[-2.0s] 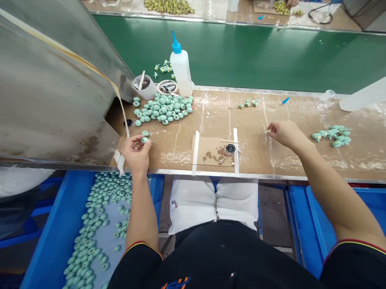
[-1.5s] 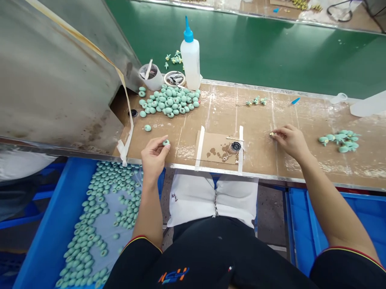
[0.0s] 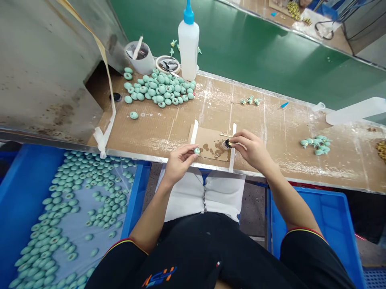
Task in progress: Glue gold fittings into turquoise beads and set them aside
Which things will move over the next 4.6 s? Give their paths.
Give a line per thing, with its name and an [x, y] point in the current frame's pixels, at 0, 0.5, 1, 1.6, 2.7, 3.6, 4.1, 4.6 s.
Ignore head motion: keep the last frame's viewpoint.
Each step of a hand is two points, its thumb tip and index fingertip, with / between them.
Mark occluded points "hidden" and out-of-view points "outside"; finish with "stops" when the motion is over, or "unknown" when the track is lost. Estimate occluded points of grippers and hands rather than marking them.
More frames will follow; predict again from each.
turquoise bead: [197, 150] [215, 159] [217, 164] [219, 169] [266, 152] hidden hidden hidden
small gold and turquoise fitting: [229, 142] [223, 159] [220, 164] [222, 171] hidden hidden hidden hidden
bunch of gold and turquoise fittings: [174, 46] [174, 46] [174, 46] [174, 46] [174, 46] [174, 46] [208, 44] [218, 49]
left hand: [199, 154]/[199, 147] [218, 164]/[217, 155] [219, 167]/[221, 160] [225, 173]/[220, 168] [227, 157]/[219, 151] [182, 134]/[178, 139] [178, 133]/[176, 141] unknown
right hand: [232, 142]/[227, 145] [223, 160]/[221, 159] [219, 165]/[217, 166] [219, 169]/[220, 174] [262, 154]/[262, 151] [243, 91]/[254, 73] [192, 62]/[208, 43] [205, 59]/[208, 55]

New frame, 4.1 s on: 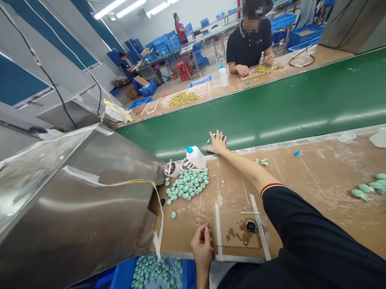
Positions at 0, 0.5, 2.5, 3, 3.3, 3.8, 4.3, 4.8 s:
turquoise bead: [173, 214] [173, 214] [173, 214] [172, 210] [172, 208] [186, 215] [211, 211] [219, 211]
small gold and turquoise fitting: hidden hidden hidden hidden hidden hidden [276, 193] [285, 205]
bunch of gold and turquoise fittings: [210, 141] [218, 138] hidden hidden hidden [265, 179] stops
right hand: [204, 150]/[211, 133] [213, 141]/[213, 137] unknown

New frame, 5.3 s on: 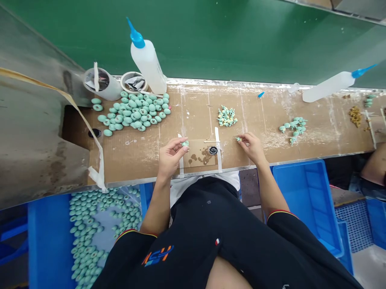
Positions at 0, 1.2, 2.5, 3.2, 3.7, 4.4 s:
turquoise bead: [185, 144] [190, 152] [204, 164] [206, 167] [209, 172] [181, 206]
left hand: [189, 147]/[187, 140] [191, 156]/[191, 147] [207, 167]/[204, 159] [205, 171]/[209, 161] [207, 176]/[211, 165] [186, 218]/[185, 197]
right hand: [236, 140]/[235, 140] [238, 142]/[234, 141] [208, 168]/[202, 161] [208, 169]/[201, 158] [213, 178]/[201, 165] [187, 205]/[183, 195]

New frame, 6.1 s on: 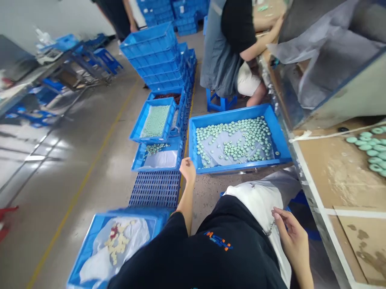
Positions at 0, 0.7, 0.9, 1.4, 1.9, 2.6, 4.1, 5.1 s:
turquoise bead: hidden hidden hidden [373, 159] [366, 163] [372, 203] [371, 210] [374, 208]
left hand: [187, 156]/[186, 155] [332, 162]/[341, 164] [368, 159]/[380, 159] [370, 160]/[377, 161] [364, 167]/[374, 166] [375, 208]/[381, 206] [376, 218]/[378, 212] [382, 218]/[375, 207]
right hand: [273, 213]/[269, 211] [337, 252]/[314, 238] outside/[358, 275] outside outside outside outside outside

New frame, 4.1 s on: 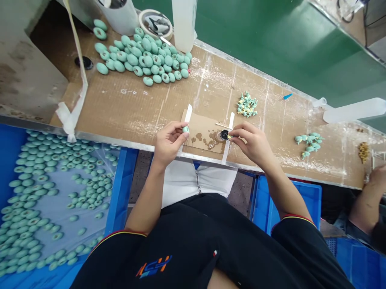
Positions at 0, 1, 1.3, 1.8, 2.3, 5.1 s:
turquoise bead: [186, 130] [183, 130] [204, 145] [212, 153] [211, 157] hidden
small gold and turquoise fitting: [229, 137] [229, 134] [225, 145] [215, 153] [214, 159] hidden
white glue bottle with blue nozzle: [355, 111] [355, 111] [355, 111] [355, 111] [355, 111] [385, 138]
left hand: [191, 133]/[189, 125] [190, 133]/[184, 126] [208, 150]/[204, 140] [218, 159]/[216, 148] [217, 162]/[214, 152] [212, 161]/[214, 157]
right hand: [230, 136]/[227, 137] [231, 135]/[228, 135] [227, 146]/[224, 144] [214, 155]/[214, 154] [213, 161]/[213, 161] [326, 146]/[348, 112]

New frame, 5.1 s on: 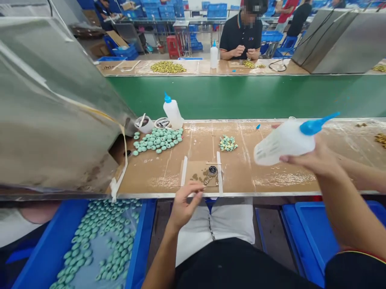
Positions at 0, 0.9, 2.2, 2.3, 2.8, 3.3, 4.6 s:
white glue bottle with blue nozzle: [286, 142] [202, 217] [187, 173] [186, 173] [187, 170] stops
left hand: [201, 191]/[204, 189] [201, 240]/[202, 212] [182, 184]/[177, 176] [182, 183]/[177, 175] [183, 180]/[176, 172] [182, 180]/[174, 171] [181, 180]/[174, 169]
right hand: [275, 156]/[277, 130] [249, 210]/[230, 164] [261, 173]/[256, 168] stops

